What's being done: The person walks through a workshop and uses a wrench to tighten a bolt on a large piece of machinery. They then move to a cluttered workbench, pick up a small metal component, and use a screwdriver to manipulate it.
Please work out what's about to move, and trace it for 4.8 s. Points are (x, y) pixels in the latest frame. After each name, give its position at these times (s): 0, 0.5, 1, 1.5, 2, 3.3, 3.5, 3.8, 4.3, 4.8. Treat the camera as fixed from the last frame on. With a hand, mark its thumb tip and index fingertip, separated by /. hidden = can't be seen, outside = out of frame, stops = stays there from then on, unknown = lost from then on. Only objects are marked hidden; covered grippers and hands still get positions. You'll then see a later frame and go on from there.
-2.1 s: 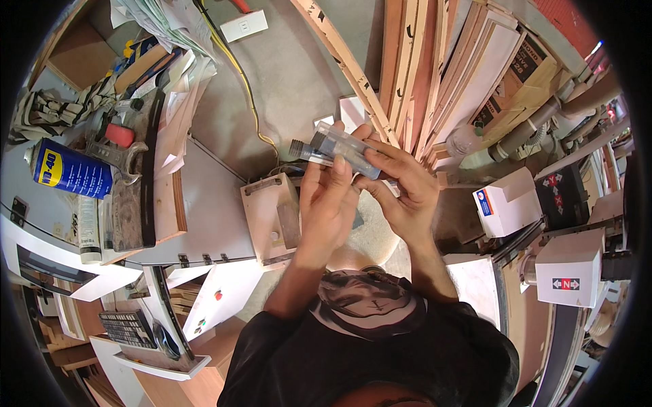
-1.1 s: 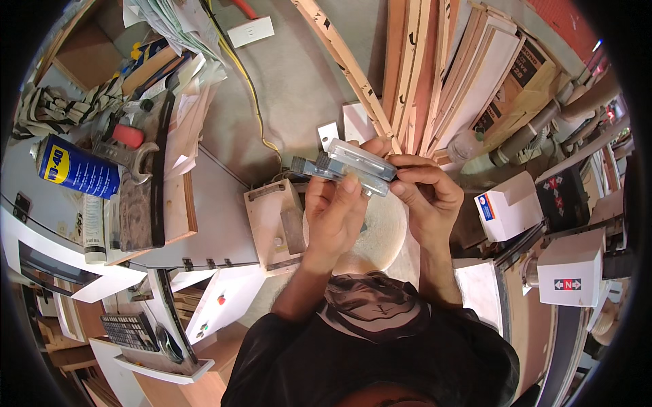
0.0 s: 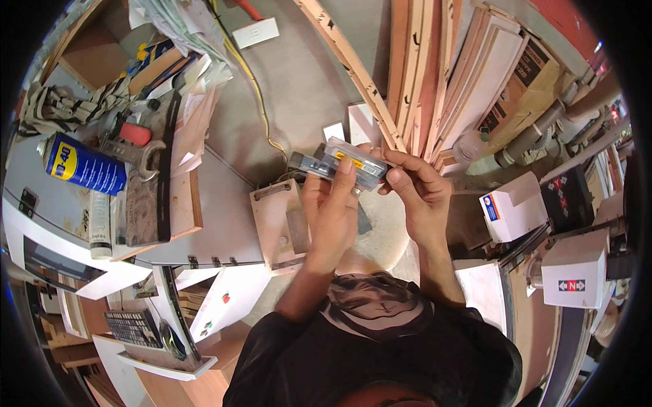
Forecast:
clear bit case with yellow label: (357, 160) (386, 154) (390, 153) (360, 166) (353, 167) (377, 174) (371, 176) (363, 178) (372, 185) (358, 189)
bunch of clear bit cases with dark caps: (320, 167) (210, 57) hidden hidden hidden hidden hidden hidden hidden hidden
steel router bit: hidden hidden hidden hidden hidden (407, 175) (403, 177) (399, 181) (401, 178) (384, 178)
dark bit case cap: hidden hidden hidden hidden hidden (425, 194) (422, 196) (416, 198) (412, 194) (399, 196)
left hand: (343, 165)/(348, 149) (185, 101)/(169, 65) (144, 46)/(136, 25) (357, 165)/(369, 158) (318, 157)/(342, 149) (406, 179)/(407, 161) (400, 181)/(401, 161) (391, 180)/(394, 161) (399, 188)/(409, 172) (386, 184)/(394, 179)
right hand: (394, 173)/(390, 157) (409, 159)/(396, 152) (418, 166)/(402, 158) (381, 185)/(364, 185) (385, 194)/(376, 220) (407, 195)/(428, 188) (406, 195)/(427, 190) (403, 202)/(414, 187) (415, 196)/(400, 195) (404, 196)/(392, 210)

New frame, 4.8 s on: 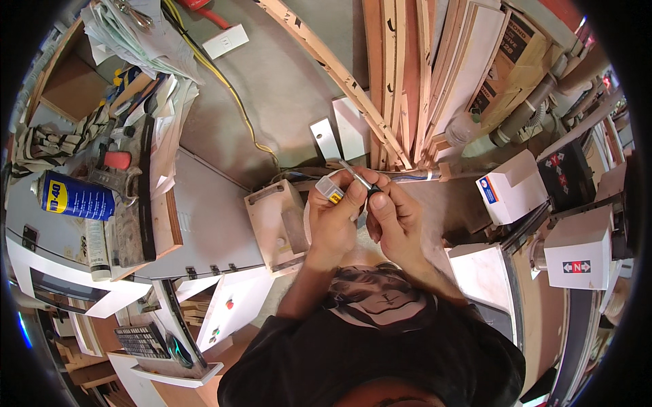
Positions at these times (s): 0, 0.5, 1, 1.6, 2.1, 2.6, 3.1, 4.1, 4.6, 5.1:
clear bit case with yellow label: (330, 190) (279, 164) (330, 166) (305, 183) (310, 177) (309, 172) (312, 170) (313, 174) (289, 234) (270, 256)
steel router bit: (357, 176) (311, 149) (362, 160) (342, 172) (353, 179) (348, 192) (348, 193) (349, 194) (310, 221) (282, 245)
dark bit case cap: (374, 193) (395, 225) (393, 205) (385, 207) (377, 208) (371, 216) (374, 217) (381, 213) hidden hidden
left hand: (358, 182)/(368, 176) (309, 146)/(320, 138) (352, 160)/(363, 157) (327, 177)/(348, 164) (333, 171)/(359, 168) (339, 175)/(359, 184) (344, 175)/(363, 184) (345, 176)/(354, 179) (305, 229)/(314, 224) (285, 258)/(288, 249)
right hand: (379, 193)/(369, 209) (406, 217)/(389, 233) (394, 177)/(381, 184) (371, 190)/(359, 190) (353, 214)/(353, 210) (346, 225)/(349, 218) (348, 226)/(351, 219) (356, 213)/(360, 216) (296, 113)/(293, 126) (144, 85)/(144, 79)

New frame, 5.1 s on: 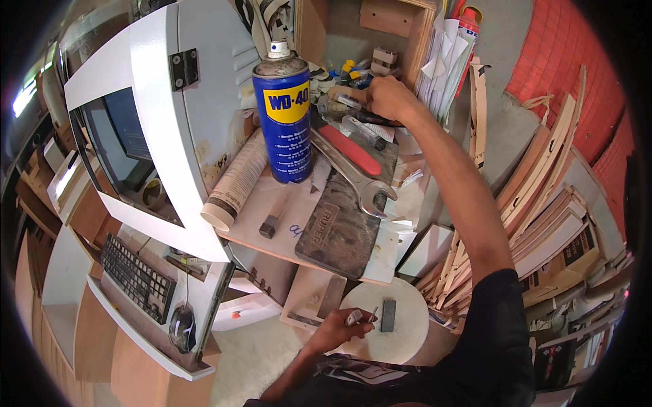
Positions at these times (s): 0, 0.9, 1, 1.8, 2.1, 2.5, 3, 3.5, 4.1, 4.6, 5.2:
clear bit case with yellow label: (354, 317) (341, 318) (341, 319) (332, 327) (339, 330) (344, 328) (353, 331) (369, 337) (378, 337) (378, 322) (391, 327)
steel router bit: (372, 316) (361, 317) (361, 317) (357, 326) (363, 330) (369, 328) (377, 331) (393, 337) (401, 337) (404, 318) (418, 325)
dark bit case cap: hidden hidden hidden hidden (380, 91) (393, 89) (428, 119) (483, 159) (498, 178) (493, 193) (516, 213)
clear bit case with white label and markings: (348, 100) (346, 99) (346, 99) (348, 83) (350, 85) (360, 81) (379, 93) (429, 126) (451, 144) (450, 161) (484, 183)
left hand: (371, 328)/(370, 321) (358, 330)/(360, 321) (357, 330)/(360, 321) (352, 341)/(358, 327) (359, 343)/(365, 331) (365, 341)/(369, 331) (371, 345)/(376, 334) (387, 350)/(392, 340) (393, 349)/(399, 342) (404, 327)/(408, 317) (419, 331)/(423, 320)
right hand: (372, 104)/(373, 98) (368, 102)/(369, 98) (368, 101)/(369, 98) (369, 88)/(370, 76) (372, 93)/(374, 80) (380, 92)/(385, 78) (400, 109)/(409, 94) (447, 148)/(460, 130) (464, 164)/(483, 151) (466, 179)/(478, 164) (489, 196)/(504, 187)

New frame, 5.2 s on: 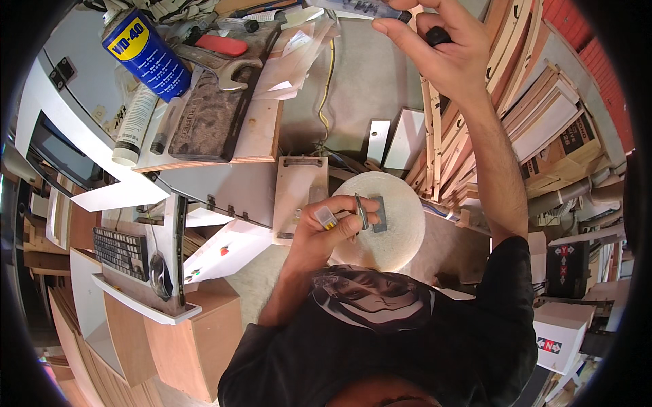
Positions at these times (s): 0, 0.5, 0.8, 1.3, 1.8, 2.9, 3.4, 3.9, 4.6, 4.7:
clear bit case with yellow label: (326, 218) (322, 217) (318, 216) (328, 190) (343, 169) (424, 188) (423, 184) (420, 179) (392, 156) (395, 159)
dark bit case cap: (437, 37) (423, 38) (412, 49) (441, 125) (419, 205) hidden (454, 242) stops
clear bit case with white label and markings: (362, 7) (341, 12) (333, 25) (380, 83) (379, 163) (452, 195) (452, 188) (449, 185) (422, 160) (423, 161)
steel router bit with dark cap base: hidden hidden hidden hidden hidden (461, 213) (461, 207) (459, 200) (446, 206) (441, 207)
left hand: (362, 219)/(369, 205) (358, 217)/(364, 204) (351, 215)/(359, 203) (351, 179)/(356, 189) (359, 158)/(376, 143) (453, 189)/(455, 185) (457, 185)/(458, 175) (452, 179)/(454, 172) (406, 147)/(421, 142) (407, 150)/(422, 145)
right hand: (385, 24)/(397, 4) (371, 29)/(376, 4) (358, 43)/(360, 16) (401, 107)/(409, 95) (387, 189)/(401, 174) (470, 227)/(442, 236) (476, 217)/(444, 232) (468, 215)/(445, 223) (442, 219)/(450, 222) (439, 220)/(447, 222)

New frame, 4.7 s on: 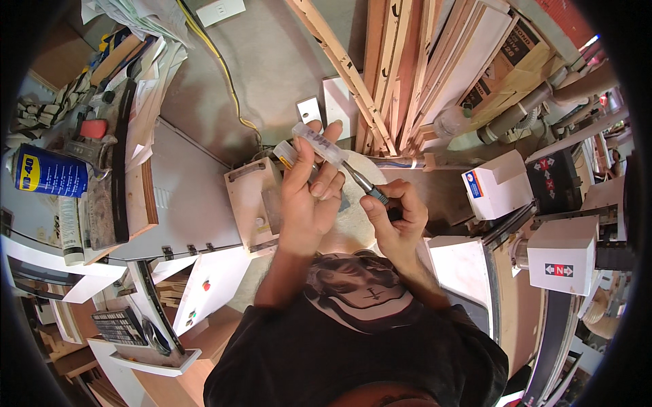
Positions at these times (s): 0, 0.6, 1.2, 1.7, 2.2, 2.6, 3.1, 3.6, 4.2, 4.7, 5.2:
clear bit case with yellow label: (286, 156) (301, 163) (258, 168) (271, 223) (232, 219) (220, 283) (247, 347) (236, 309) (224, 224) (226, 227) (165, 45)
steel router bit: hidden hidden hidden (285, 227) (270, 260) (254, 297) (235, 345) hidden hidden hidden hidden
dark bit case cap: (393, 213) (386, 201) hidden hidden hidden hidden (247, 347) (265, 306) hidden hidden hidden
clear bit case with white label and markings: (320, 144) (340, 157) (283, 132) (103, 68) hidden hidden hidden hidden (96, 80) stops
left hand: (295, 142)/(314, 126) (319, 151)/(337, 139) (271, 149)/(283, 128) (273, 216)/(281, 216) (235, 211)/(250, 212) (211, 278)/(233, 268) (225, 363)/(217, 332) (221, 305)/(225, 257) (206, 227)/(225, 205) (229, 218)/(221, 211) (214, 226)/(222, 222)
right hand: (366, 199)/(379, 197) (358, 187)/(371, 180) (304, 141)/(310, 133) (94, 63)/(110, 47) (178, 99)/(185, 97) (233, 244)/(231, 247) (255, 352)/(240, 343) (262, 308)/(255, 300) (225, 227)/(219, 210) (227, 224)/(220, 216) (194, 27)/(195, 7)

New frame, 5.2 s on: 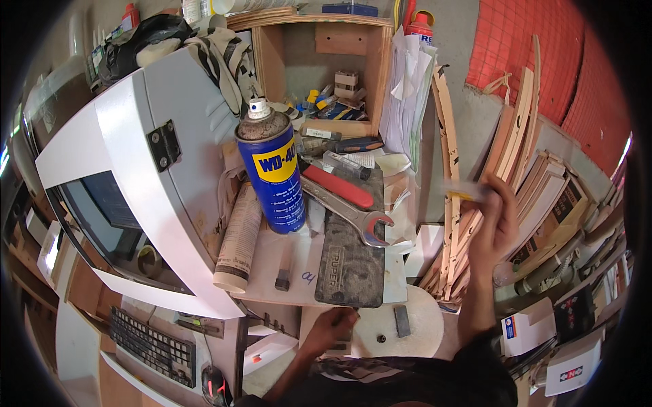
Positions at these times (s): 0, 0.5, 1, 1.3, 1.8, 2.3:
clear bit case with yellow label: (461, 191) (344, 151) stops
steel router bit: hidden (281, 331) (294, 285) (293, 285) (298, 280) (297, 278)
clear bit case with yellow cap: (311, 100) (311, 100) (310, 101) (312, 72) (351, 81) (360, 82)
left hand: (351, 316)/(352, 315) (291, 318)/(296, 314) (291, 289)/(285, 276) (302, 291)/(291, 276) (321, 269)/(299, 264) (318, 256)/(301, 255)
right hand: (484, 198)/(481, 182) (337, 108)/(342, 104) (326, 98)/(316, 97) (314, 56)/(306, 57) (369, 47)/(336, 46) (381, 48)/(347, 45)

